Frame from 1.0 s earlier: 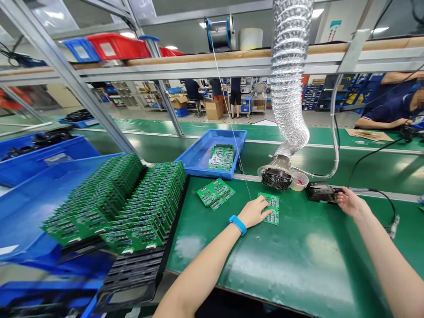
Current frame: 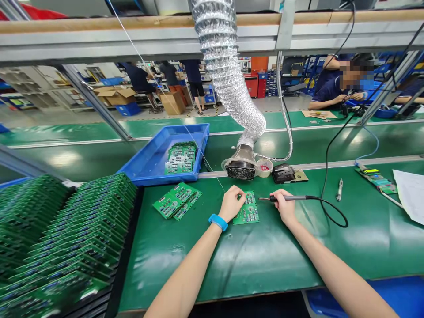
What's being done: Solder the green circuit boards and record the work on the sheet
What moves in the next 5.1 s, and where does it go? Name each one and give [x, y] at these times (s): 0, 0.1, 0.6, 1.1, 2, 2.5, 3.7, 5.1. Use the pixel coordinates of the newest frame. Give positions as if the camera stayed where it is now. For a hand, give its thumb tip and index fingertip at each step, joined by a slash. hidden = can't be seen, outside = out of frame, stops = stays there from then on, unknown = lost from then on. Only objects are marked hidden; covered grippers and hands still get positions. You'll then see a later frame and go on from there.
soldering iron: [284, 198] [284, 200] [278, 205] [282, 205] [282, 205] [282, 204] [281, 217] [281, 217]
solder wire: [197, 146] [198, 147] [198, 149] [201, 153] [203, 154] [203, 153] [193, 157] [193, 155]
left hand: [244, 195]/[245, 199] [244, 196]/[244, 200] [241, 201]/[242, 204] [246, 207]/[247, 209] [248, 207]/[249, 210] [250, 209]/[250, 211] [246, 212]/[247, 217] [244, 213]/[246, 217]
right hand: [275, 194]/[271, 197] [276, 196]/[272, 200] [269, 200]/[265, 203] [274, 202]/[270, 207] [272, 203]/[268, 208] [272, 203]/[269, 209] [268, 211]/[265, 218] [267, 210]/[265, 218]

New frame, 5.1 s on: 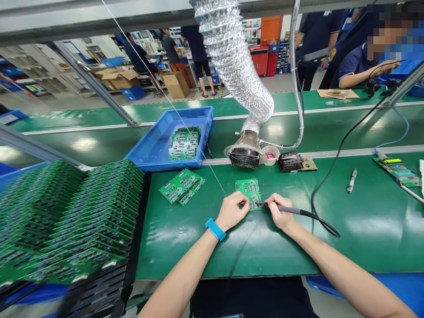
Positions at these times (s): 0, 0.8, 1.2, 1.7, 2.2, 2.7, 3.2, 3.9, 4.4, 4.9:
solder wire: [193, 141] [196, 138] [197, 137] [182, 141] [185, 139] [198, 137] [199, 137] [201, 136] [184, 142] [184, 141]
left hand: [247, 201]/[249, 206] [249, 202]/[249, 205] [251, 203]/[251, 207] [241, 193]/[241, 198] [242, 196]/[241, 200] [247, 206]/[247, 209] [249, 206]/[250, 209] [252, 207]/[252, 210] [242, 194]/[242, 198] [241, 193]/[240, 198]

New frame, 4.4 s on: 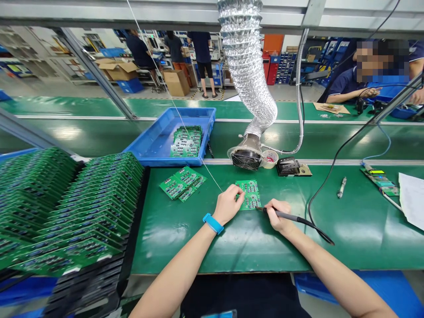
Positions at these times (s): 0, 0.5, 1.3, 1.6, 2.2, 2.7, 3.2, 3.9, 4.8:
soldering iron: [282, 215] [283, 214] [292, 195] [288, 185] [289, 203] [291, 197] [288, 198] [289, 200] [286, 205]
green circuit board: [248, 194] [248, 194] [248, 194] [248, 194] [248, 194] [252, 196] [226, 177] stops
green circuit board: [184, 180] [184, 180] [184, 180] [184, 180] [184, 180] [184, 180] [188, 181] [235, 205] [251, 210]
solder wire: [191, 140] [190, 138] [185, 132] [183, 129] [189, 138] [191, 132] [191, 132] [191, 132] [180, 114]
left hand: [243, 193]/[243, 197] [242, 192]/[240, 197] [236, 185]/[234, 189] [236, 184]/[234, 188] [232, 181]/[233, 184] [259, 217]/[254, 184] [215, 188]/[211, 172] [240, 213]/[229, 199] [203, 157]/[199, 157]
right hand: [270, 206]/[267, 214] [269, 205]/[268, 214] [282, 183]/[278, 183] [281, 172]/[279, 165] [280, 189]/[279, 181] [282, 184]/[280, 178] [278, 184]/[275, 180] [281, 186]/[275, 183] [278, 194]/[275, 189]

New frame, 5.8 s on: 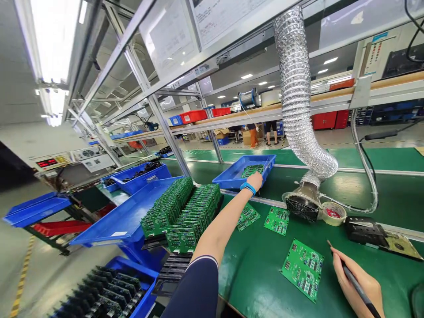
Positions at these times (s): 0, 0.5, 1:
soldering iron: [351, 278] [352, 282] [358, 284]

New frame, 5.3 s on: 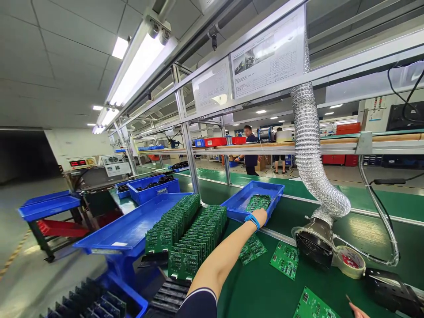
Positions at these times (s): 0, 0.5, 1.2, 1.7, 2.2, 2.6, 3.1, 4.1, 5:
solder wire: hidden hidden [277, 199] [273, 210] [279, 201] [282, 202] [274, 201] stops
left hand: [268, 222]/[266, 216] [269, 227]/[267, 221] [278, 259]/[285, 264] [282, 313]/[283, 311] [324, 313]/outside outside [323, 305]/[325, 317] [328, 313]/outside [321, 301]/[323, 309]

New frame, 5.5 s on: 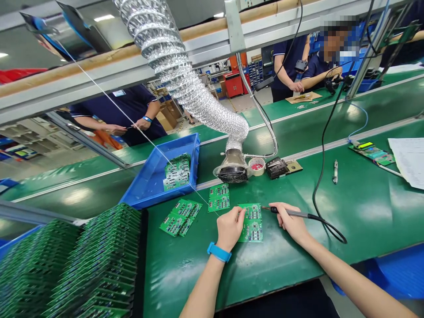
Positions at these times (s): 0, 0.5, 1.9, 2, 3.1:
soldering iron: [288, 212] [288, 211] [281, 224] stops
right hand: [277, 204]/[269, 208] [276, 203]/[268, 208] [267, 214]/[259, 216] stops

